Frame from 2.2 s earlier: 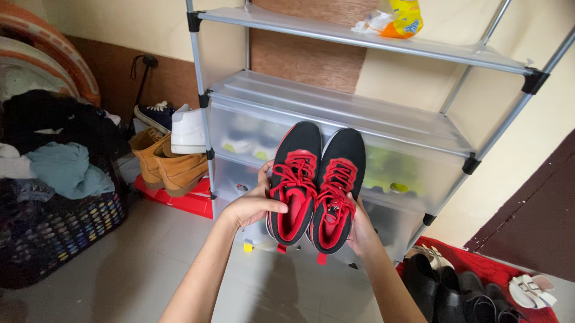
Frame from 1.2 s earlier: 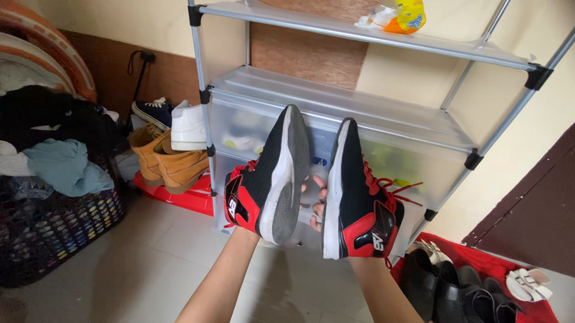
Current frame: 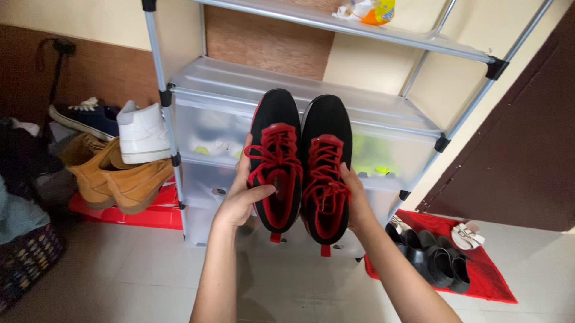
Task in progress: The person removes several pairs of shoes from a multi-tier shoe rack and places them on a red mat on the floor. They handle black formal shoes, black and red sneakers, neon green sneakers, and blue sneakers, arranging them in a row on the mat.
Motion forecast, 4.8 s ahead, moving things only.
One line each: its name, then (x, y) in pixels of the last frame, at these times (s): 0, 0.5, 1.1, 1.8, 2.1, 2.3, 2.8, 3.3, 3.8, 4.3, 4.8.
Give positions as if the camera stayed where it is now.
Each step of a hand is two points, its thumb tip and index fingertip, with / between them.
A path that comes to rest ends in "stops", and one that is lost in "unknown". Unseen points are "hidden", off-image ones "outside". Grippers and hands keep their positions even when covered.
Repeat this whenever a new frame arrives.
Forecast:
black and red sneaker: (275, 161) (295, 169) (363, 193) (451, 221) (458, 229) (475, 236) (487, 251) (501, 257) (494, 249) (483, 251) (479, 246)
black and red sneaker: (325, 169) (344, 181) (397, 201) (462, 230) (499, 243) (519, 251) (519, 266) (518, 270) (507, 263) (497, 263) (502, 256)
left hand: (269, 194)/(249, 137) (286, 210)/(271, 139) (359, 239)/(353, 174) (459, 250)/(413, 186) (462, 240)/(426, 202) (479, 242)/(444, 216) (501, 262)/(466, 239) (511, 290)/(487, 239) (506, 278)/(486, 241) (492, 277)/(480, 247) (489, 280)/(488, 254)
right hand: (345, 164)/(331, 157) (362, 176)/(346, 170) (415, 194)/(390, 193) (479, 228)/(448, 229) (541, 270)/(507, 232) (557, 274)/(525, 242) (547, 281)/(522, 262) (531, 294)/(524, 266) (522, 275)/(510, 261) (513, 271)/(503, 260) (506, 266)/(509, 258)

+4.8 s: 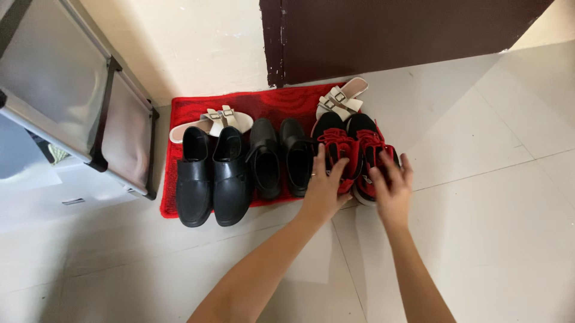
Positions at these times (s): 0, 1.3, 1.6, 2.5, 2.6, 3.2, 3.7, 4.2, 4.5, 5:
black and red sneaker: (333, 149) (335, 164) stops
black and red sneaker: (369, 157) (358, 171) (358, 171) (358, 171) (358, 171) (358, 171) (358, 171) (358, 171) hidden hidden
left hand: (349, 199)/(346, 159) (206, 226)/(179, 164) outside unknown
right hand: (373, 171)/(383, 156) (236, 202)/(272, 147) (39, 248)/(76, 144) unknown

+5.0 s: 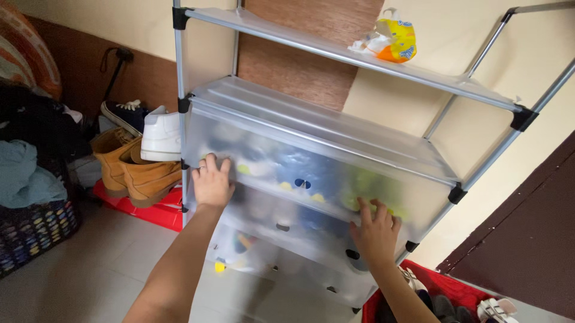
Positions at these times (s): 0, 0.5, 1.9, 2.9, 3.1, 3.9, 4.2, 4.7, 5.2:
translucent plastic shoe rack flap: (310, 169) (310, 168) (336, 116) (326, 121) (326, 123) (323, 124) (324, 122) (322, 124) (333, 124)
left hand: (232, 187)/(226, 161) (215, 165)/(216, 151) (302, 158)/(318, 114) (312, 159)/(306, 116) (307, 157)/(304, 120) (297, 151)/(305, 119) (297, 152)/(304, 118) (306, 156)/(312, 121) (333, 167)/(344, 131)
right hand: (352, 224)/(360, 198) (371, 224)/(372, 201) (419, 132)/(432, 103) (366, 167)/(382, 137) (369, 166)/(380, 142) (371, 168)/(380, 145) (372, 172)/(380, 144) (372, 179)/(382, 145) (392, 182)/(405, 152)

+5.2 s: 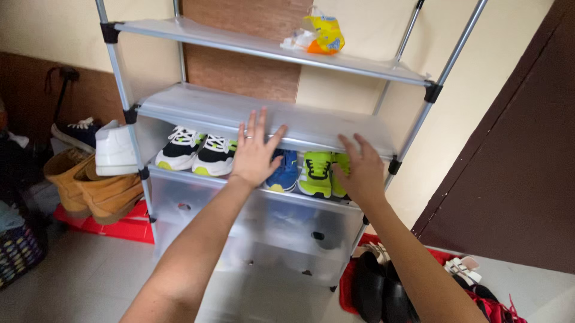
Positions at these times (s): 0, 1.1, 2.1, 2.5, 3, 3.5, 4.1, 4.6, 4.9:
neon green sneaker: (316, 174) (318, 173) (314, 176) (294, 189) (251, 204) (242, 208) (239, 212) (249, 203) (269, 205)
neon green sneaker: (341, 177) (344, 175) (343, 183) (328, 194) (288, 203) (278, 207) (275, 210) (283, 201) (303, 206)
left hand: (280, 160)/(284, 125) (323, 180)/(301, 169) (305, 184)/(281, 163) (282, 212)/(282, 201) (239, 241)/(231, 219) (228, 244)/(224, 217) (230, 249)/(226, 220) (238, 238)/(237, 209) (257, 238)/(260, 208)
right hand: (334, 167)/(341, 137) (338, 189)/(353, 179) (340, 195)/(348, 195) (324, 218)/(326, 208) (287, 237)/(304, 216) (278, 241)/(292, 215) (278, 243)/(292, 217) (289, 235)/(301, 211) (309, 238)/(322, 215)

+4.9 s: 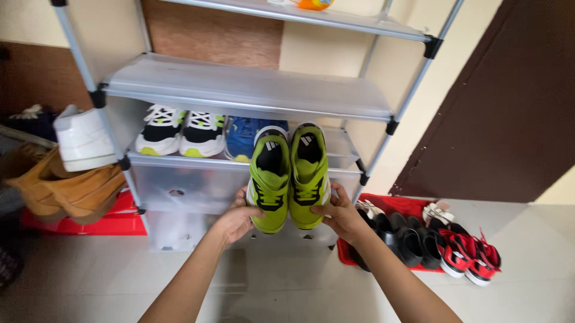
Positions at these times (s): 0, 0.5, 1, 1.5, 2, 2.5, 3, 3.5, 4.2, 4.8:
neon green sneaker: (269, 180) (328, 196) (385, 212) (408, 232) (405, 260) (388, 286) (377, 292) (376, 286) (372, 277) (379, 274)
neon green sneaker: (308, 177) (369, 195) (429, 213) (449, 234) (440, 262) (417, 285) (404, 291) (401, 284) (393, 276) (401, 273)
left hand: (262, 216)/(257, 185) (319, 226)/(311, 202) (382, 243)/(368, 217) (409, 264)/(392, 236) (407, 290)/(391, 264) (392, 314)/(370, 292) (380, 314)/(361, 300) (379, 308)/(368, 299) (371, 300)/(358, 274) (386, 321)/(384, 273)
right hand: (315, 208)/(323, 183) (374, 228)/(380, 204) (440, 247)/(443, 224) (463, 268)/(464, 246) (456, 292)/(455, 272) (436, 312)/(432, 296) (420, 313)/(416, 305) (416, 304)/(413, 296) (400, 299)/(412, 277) (404, 320)/(404, 274)

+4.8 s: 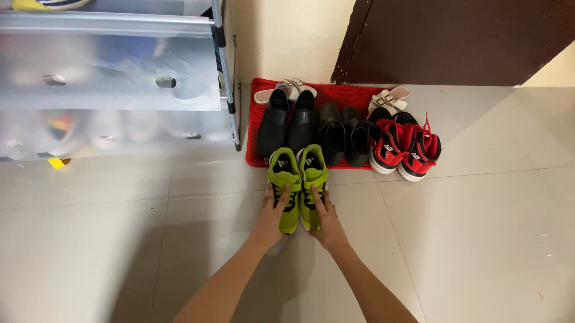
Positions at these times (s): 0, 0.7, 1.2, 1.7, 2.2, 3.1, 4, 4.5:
neon green sneaker: (284, 188) (281, 187) (277, 202) (277, 202) (277, 202) (277, 202) hidden hidden
blue sneaker with yellow toe: (49, 4) (49, 4) (49, 4) (49, 4) (49, 4) (49, 4) (49, 4) outside
left hand: (288, 239)/(287, 186) (286, 239)/(285, 184) (282, 236)/(272, 175) (256, 213)/(238, 142) (147, 150)/(106, 48) outside outside outside
right hand: (308, 237)/(312, 187) (306, 236)/(309, 185) (299, 220)/(319, 178) (278, 202)/(304, 153) (209, 142)/(235, 74) (7, 47)/outside outside outside

